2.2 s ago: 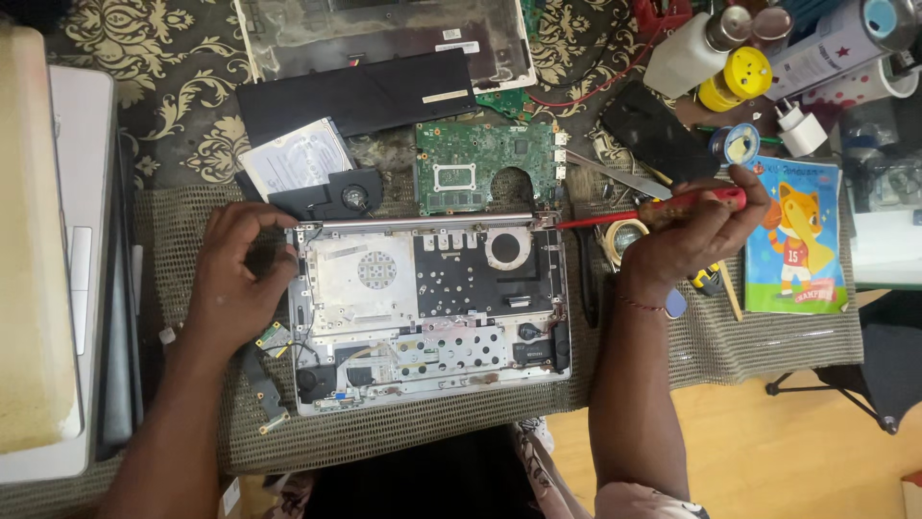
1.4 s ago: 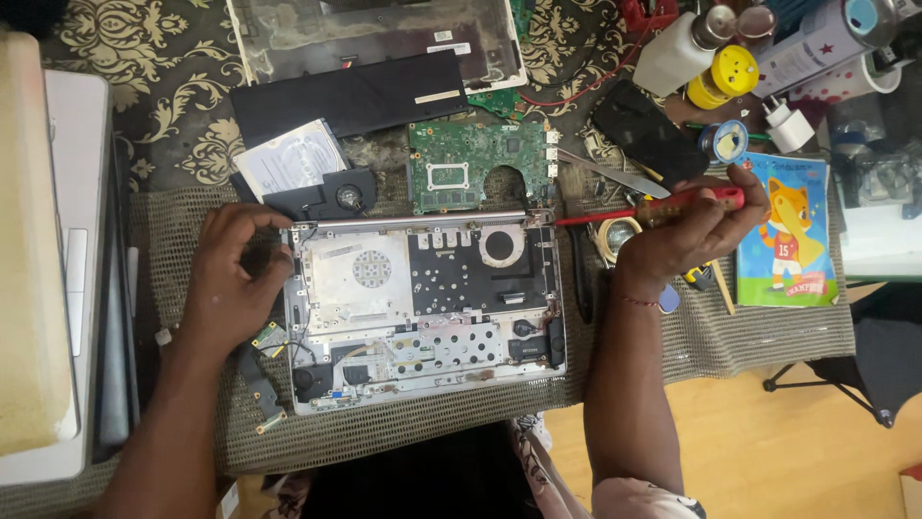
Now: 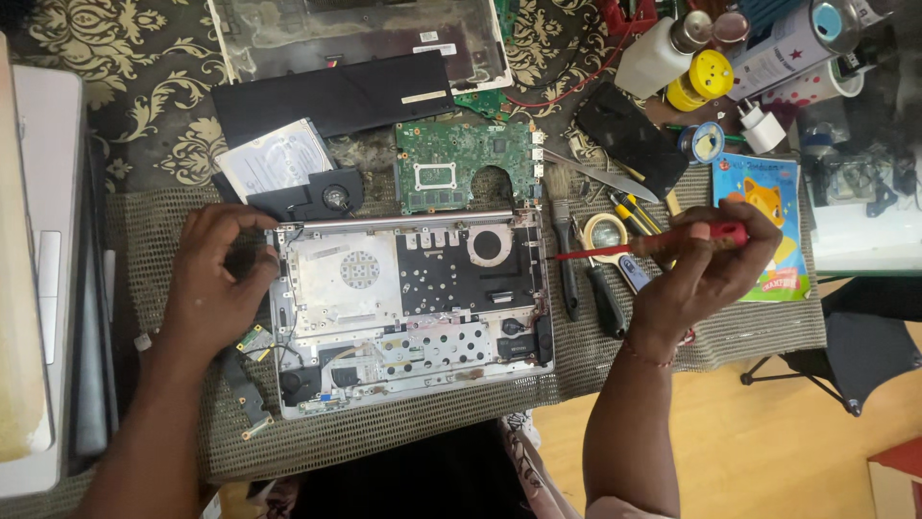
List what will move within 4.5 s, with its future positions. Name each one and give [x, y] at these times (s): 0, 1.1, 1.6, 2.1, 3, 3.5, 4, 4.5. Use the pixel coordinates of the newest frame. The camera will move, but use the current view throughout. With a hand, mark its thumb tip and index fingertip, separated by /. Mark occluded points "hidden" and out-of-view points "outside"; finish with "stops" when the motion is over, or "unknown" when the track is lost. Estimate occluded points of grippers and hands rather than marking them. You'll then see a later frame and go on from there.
red screwdriver: [651, 245] [637, 261] [634, 258] [637, 271] [638, 276] [610, 276] [600, 284] [591, 290]
right hand: [706, 227]/[727, 209] [689, 249]/[712, 240] [692, 242]/[703, 234] [694, 260]/[712, 250] [693, 264]/[710, 253] [669, 269]/[681, 253] [657, 271]/[669, 253] [646, 282]/[666, 263]

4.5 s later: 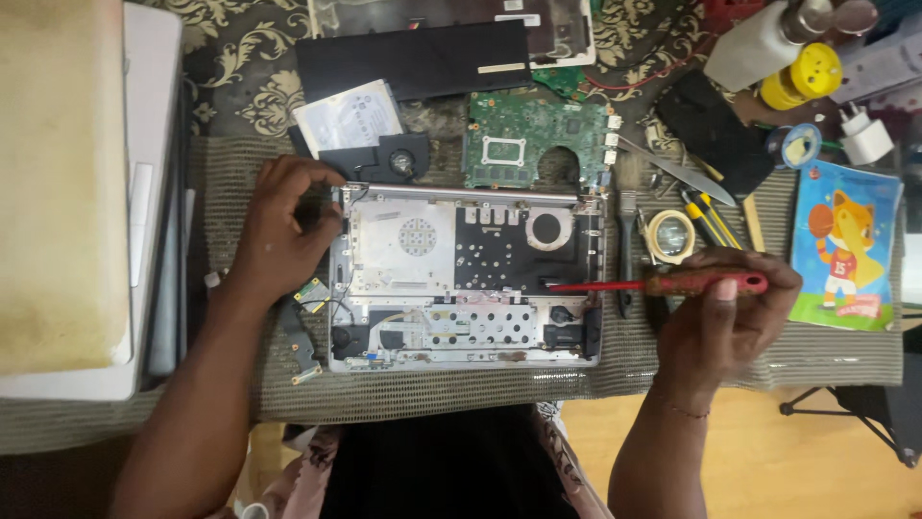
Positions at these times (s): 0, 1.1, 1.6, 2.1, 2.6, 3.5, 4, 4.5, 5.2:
red screwdriver: [658, 285] [594, 286] [579, 280] [590, 299] [587, 331] [638, 362] [640, 367] [658, 375] [672, 381]
left hand: [331, 209]/[341, 187] [331, 211]/[339, 190] [331, 213]/[338, 190] [331, 214]/[339, 191] [332, 213]/[339, 190] [404, 351]/[384, 340] [412, 372]/[408, 350] [416, 366]/[414, 355] [418, 366]/[415, 356]
right hand: [725, 284]/[749, 267] [648, 289]/[669, 269] [632, 277]/[646, 257] [641, 297]/[667, 277] [631, 332]/[663, 311] [682, 369]/[725, 356] [671, 379]/[707, 363] [684, 385]/[719, 377] [692, 391]/[731, 387]

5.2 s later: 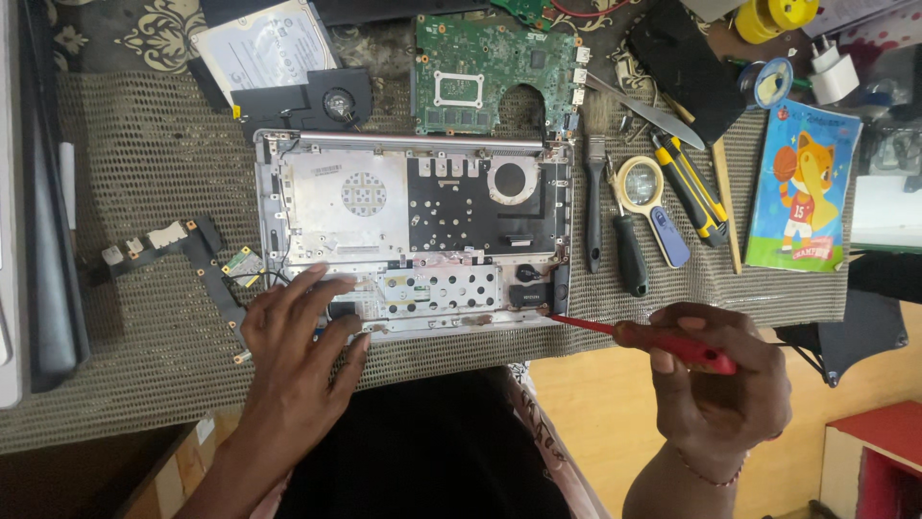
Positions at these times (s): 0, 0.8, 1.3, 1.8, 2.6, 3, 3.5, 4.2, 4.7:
red screwdriver: [640, 337] [641, 345] [623, 365] [630, 371] [644, 353] [636, 366] [636, 358] [629, 353] [628, 355]
left hand: [369, 338]/[365, 327] [370, 339]/[365, 327] [369, 339]/[366, 327] [371, 344]/[363, 328] [387, 345]/[380, 328] [579, 332]/[604, 330] [582, 342]/[618, 319] [566, 337]/[593, 317] [569, 344]/[565, 331]
right hand: [659, 347]/[699, 340] [638, 343]/[700, 343] [647, 380]/[635, 364] [660, 411]/[627, 361] [653, 369]/[676, 330] [623, 384]/[616, 353] [629, 357]/[651, 341] [619, 358]/[635, 338] [623, 355]/[637, 345]

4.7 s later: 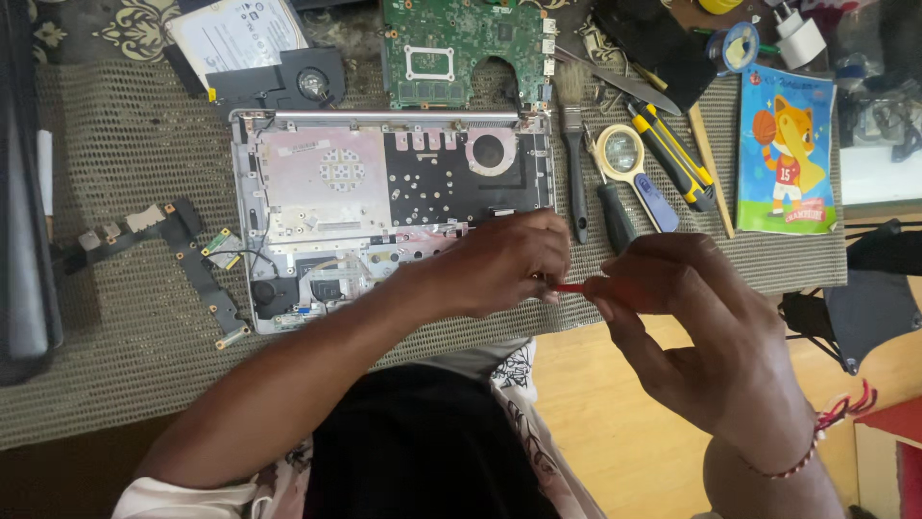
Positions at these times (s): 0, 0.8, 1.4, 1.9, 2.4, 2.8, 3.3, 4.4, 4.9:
red screwdriver: [608, 291] [607, 287] [613, 290] [613, 289] [619, 287] [624, 284] [649, 294] [549, 310] [542, 318]
left hand: [556, 310]/[552, 298] [523, 268]/[560, 272] [531, 282]/[548, 287] [499, 275]/[545, 285] [468, 311]/[525, 296] [488, 329]/[521, 301] [470, 326]/[514, 298] [445, 301]/[473, 277] [443, 300]/[472, 291]
right hand: [603, 292]/[615, 279] [608, 286]/[620, 274] [618, 290]/[638, 259] [622, 292]/[638, 257] [626, 291]/[646, 257] [620, 283]/[654, 253] [657, 295]/[702, 261] [559, 318]/[569, 295] [544, 325]/[549, 306]

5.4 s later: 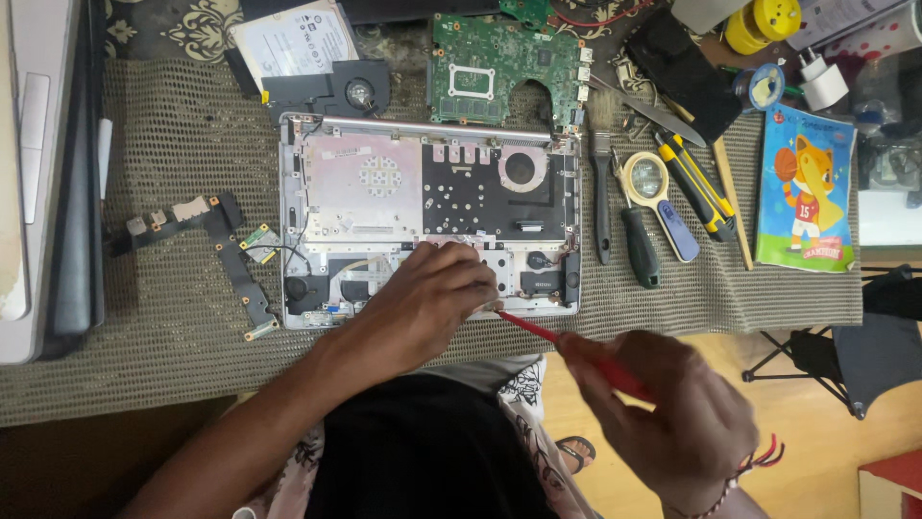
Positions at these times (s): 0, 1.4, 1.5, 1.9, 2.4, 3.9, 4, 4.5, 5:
red screwdriver: [578, 350] [565, 385] [567, 383] [560, 392] [551, 387] [544, 389] [547, 387] [527, 397] [539, 387]
left hand: [473, 314]/[497, 305] [495, 340]/[520, 304] [494, 337]/[519, 305] [494, 336]/[512, 309] [494, 335]/[507, 314] [502, 320]/[498, 324] [501, 334]/[506, 320] [499, 330]/[505, 322] [504, 327]/[507, 323]
right hand: [568, 345]/[609, 346] [560, 409]/[590, 398] [568, 407]/[598, 394] [566, 415]/[555, 381] [555, 418]/[551, 370] [535, 428]/[545, 391] [538, 427]/[546, 383] [535, 416]/[544, 406] [545, 440]/[541, 414]

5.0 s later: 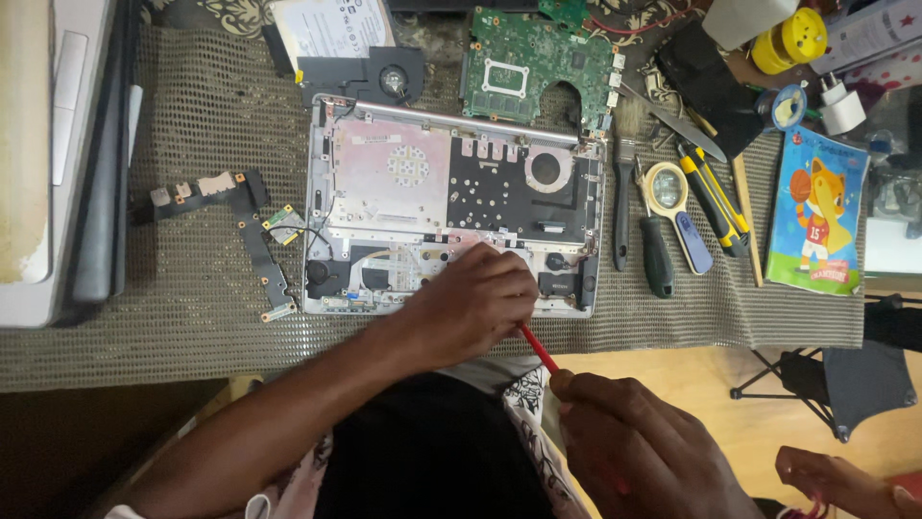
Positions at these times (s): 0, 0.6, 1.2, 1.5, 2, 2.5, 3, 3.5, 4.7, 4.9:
red screwdriver: [566, 388] [574, 385] [573, 390] [574, 390] [575, 392] [600, 400] [593, 381] [582, 327] [574, 330] [561, 329]
left hand: [521, 327]/[525, 323] [520, 339]/[528, 331] [506, 325]/[526, 308] [512, 308]/[514, 303] [506, 313]/[516, 298] [508, 315]/[514, 298] [447, 295]/[483, 293] [475, 292]/[488, 285] [478, 306]/[494, 299] [483, 308]/[499, 301]
right hand: [570, 441]/[568, 415] [571, 423]/[577, 409] [571, 425]/[574, 408] [573, 422]/[579, 415] [585, 421]/[581, 421] [603, 421]/[616, 425] [593, 408]/[622, 380] [575, 343]/[628, 307] [559, 343]/[596, 311] [568, 350]/[564, 325]

